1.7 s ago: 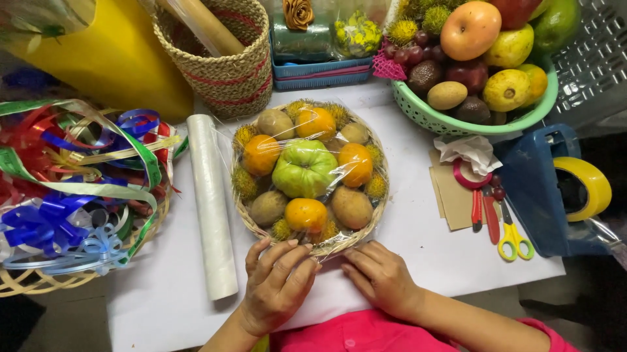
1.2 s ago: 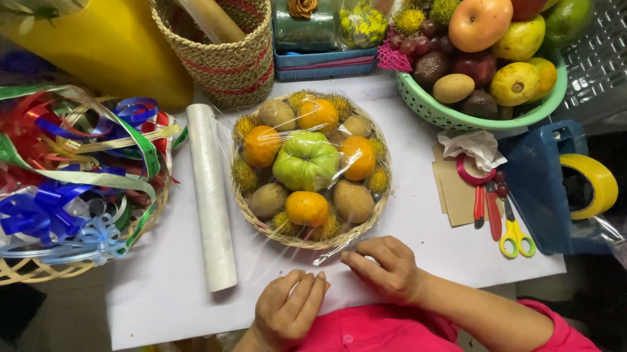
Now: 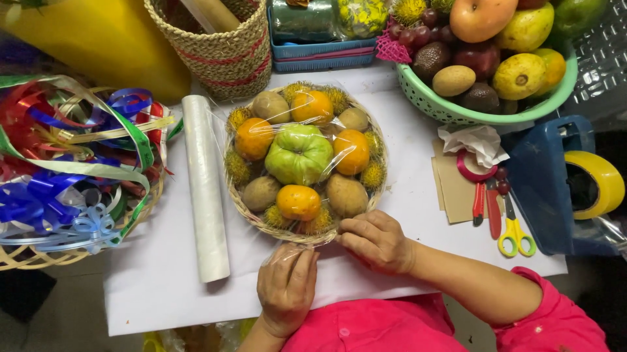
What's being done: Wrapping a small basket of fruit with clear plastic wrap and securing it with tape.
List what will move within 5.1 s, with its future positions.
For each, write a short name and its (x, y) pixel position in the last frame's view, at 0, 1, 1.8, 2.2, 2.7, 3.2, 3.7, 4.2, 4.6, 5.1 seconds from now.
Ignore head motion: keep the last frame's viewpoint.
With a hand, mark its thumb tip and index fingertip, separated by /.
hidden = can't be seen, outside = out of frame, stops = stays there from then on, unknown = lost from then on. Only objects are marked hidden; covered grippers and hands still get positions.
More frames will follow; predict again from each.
left hand: (315, 255)/(310, 249) (294, 262)/(286, 261) (298, 255)/(303, 250) (295, 248)/(302, 250) (302, 251)/(303, 249) (309, 251)/(311, 248) stops
right hand: (345, 242)/(340, 236) (321, 252)/(315, 253) (332, 262)/(329, 255) (341, 283)/(335, 277) (350, 267)/(343, 263) (338, 261)/(323, 253) (331, 264)/(325, 270) (320, 253)/(310, 251) (315, 252)/(307, 246) (315, 251)/(315, 245)

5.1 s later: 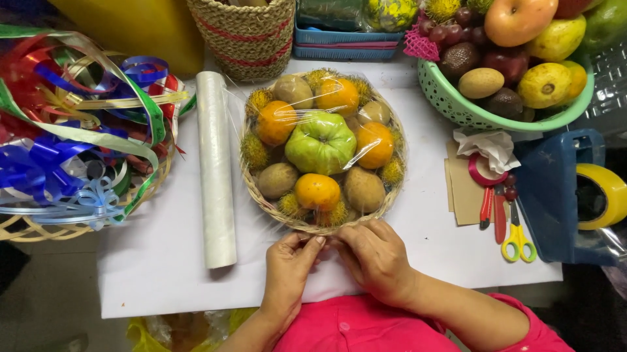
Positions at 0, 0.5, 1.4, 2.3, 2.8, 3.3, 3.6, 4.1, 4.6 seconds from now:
left hand: (321, 238)/(323, 238) (322, 239)/(324, 237) (328, 239)/(325, 235) (327, 238)/(324, 236) (328, 236)/(328, 235) (325, 249)/(334, 245) (316, 244)/(325, 239) (307, 295)/(323, 295) (244, 90)/(260, 81)
right hand: (336, 241)/(337, 235) (341, 241)/(349, 235) (338, 242)/(349, 231) (366, 253)/(364, 237) (344, 235)/(348, 225) (345, 236)/(348, 227) (347, 234)/(348, 224) (374, 251)/(373, 219) (428, 126)/(405, 117)

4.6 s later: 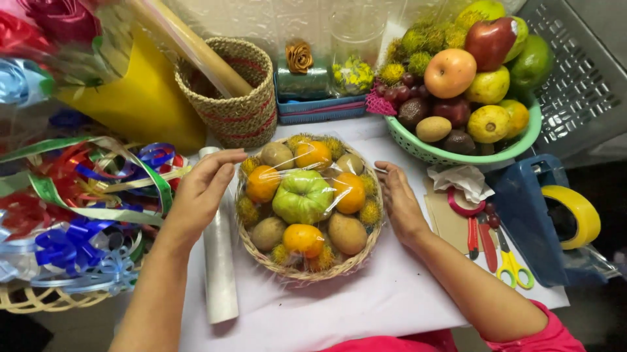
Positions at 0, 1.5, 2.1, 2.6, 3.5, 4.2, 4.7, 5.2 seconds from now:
clear plastic wrap sheet: (307, 206) (307, 224) (306, 221) (307, 220) (305, 218) (304, 214) (306, 222) (305, 221)
left hand: (231, 164)/(244, 155) (286, 149)/(290, 153) (297, 150)/(299, 149) (296, 149)/(294, 153) (306, 145)/(305, 145) (303, 140)/(298, 144) (299, 146)/(298, 153) (301, 142)/(300, 149)
right hand: (394, 171)/(377, 164) (329, 128)/(319, 145) (323, 138)/(319, 146) (320, 145)/(322, 151) (326, 135)/(326, 139) (329, 128)/(329, 134) (324, 140)/(326, 145) (324, 139)/(324, 146)

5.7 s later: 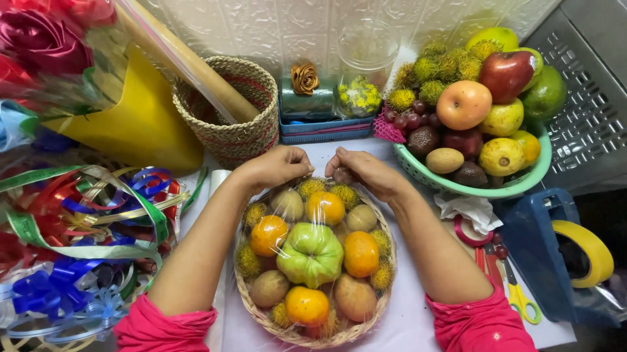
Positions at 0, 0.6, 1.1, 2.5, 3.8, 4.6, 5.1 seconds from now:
left hand: (309, 169)/(308, 175) (316, 161)/(315, 175) (315, 173)/(313, 173) stops
right hand: (336, 149)/(328, 172) (322, 171)/(324, 175) (323, 173)/(324, 173) outside/(304, 345) outside/(621, 277) outside (619, 312)/(622, 312)

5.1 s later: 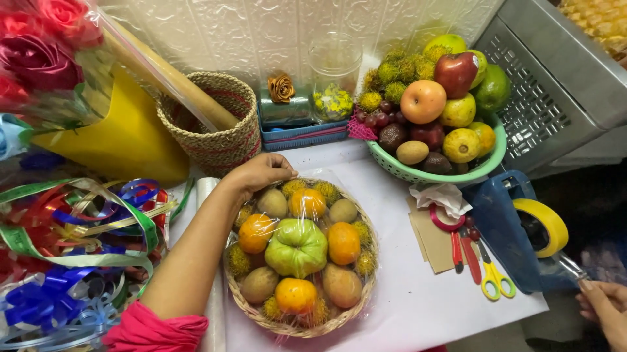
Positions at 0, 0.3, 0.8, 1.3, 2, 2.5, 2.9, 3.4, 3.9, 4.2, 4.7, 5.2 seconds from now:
strip of clear tape: (571, 267) (574, 270) (573, 273) (538, 242) (295, 155) (292, 161) (296, 160) (295, 162) (294, 169) (291, 172) (292, 175) hidden
right hand: (584, 283)/(587, 283) (580, 283)/(579, 283) (576, 275)/(581, 270) (517, 237)/(521, 222) (300, 157)/(295, 156) (296, 163)/(286, 151) (299, 170)/(296, 149) (298, 175)/(294, 153) (297, 176)/(295, 156) (293, 174)/(292, 172) (296, 175)/(297, 178) (295, 175)/(298, 179)

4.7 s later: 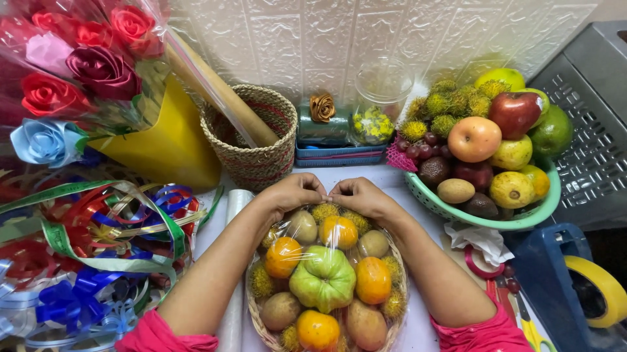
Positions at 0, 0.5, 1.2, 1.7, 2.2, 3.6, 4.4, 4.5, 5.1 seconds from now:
clear plastic wrap sheet: (324, 279) (325, 279) (324, 280) (323, 281) (323, 281) (326, 294) stops
left hand: (325, 201)/(325, 196) (323, 198)/(322, 197) (326, 202)/(327, 202) (324, 203)/(322, 205) (323, 202)/(318, 206) (273, 255)/(285, 243) (231, 314)/(250, 296) (227, 316)/(245, 298) (233, 334)/(251, 315)
right hand: (330, 199)/(330, 202) (329, 199)/(331, 203) (346, 186)/(336, 191) (427, 244)/(418, 229) outside outside outside outside outside

